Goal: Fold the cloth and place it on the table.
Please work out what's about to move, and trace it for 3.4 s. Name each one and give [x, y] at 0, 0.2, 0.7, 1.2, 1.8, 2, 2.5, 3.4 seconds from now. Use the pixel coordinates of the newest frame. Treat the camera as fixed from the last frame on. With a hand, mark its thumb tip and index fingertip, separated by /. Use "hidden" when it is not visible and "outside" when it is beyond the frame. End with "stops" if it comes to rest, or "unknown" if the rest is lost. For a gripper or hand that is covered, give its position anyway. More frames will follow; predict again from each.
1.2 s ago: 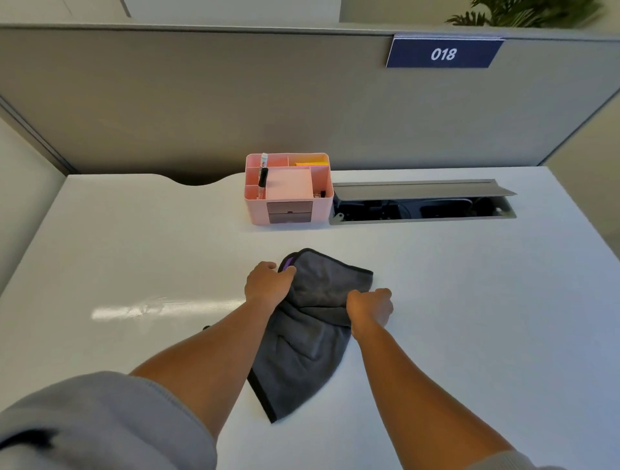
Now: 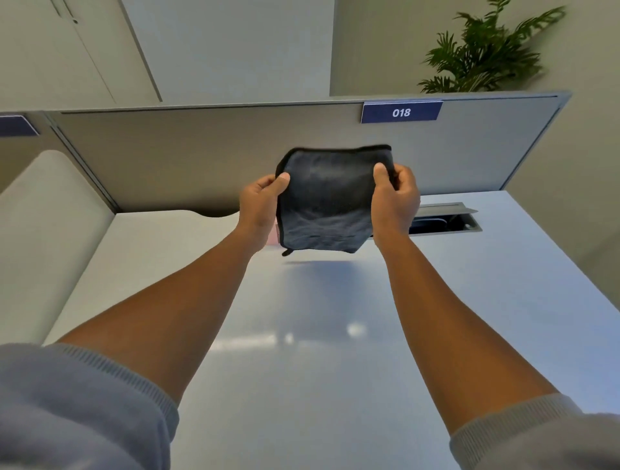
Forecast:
dark gray cloth: [331, 199] [324, 275] [317, 343] [319, 331] [315, 326] [315, 326] [321, 316] [403, 265]
left hand: [289, 177]/[294, 184] [294, 257]/[294, 262] [289, 355]/[287, 352] [283, 307]/[280, 314] [279, 300]/[271, 301] [286, 304]/[268, 315] [293, 300]/[285, 308] [376, 252]/[364, 249]
right hand: [382, 166]/[380, 169] [366, 251]/[364, 253] [360, 332]/[359, 329] [353, 301]/[355, 298] [345, 294]/[357, 293] [346, 298]/[358, 302] [352, 300]/[349, 300] [434, 250]/[434, 246]

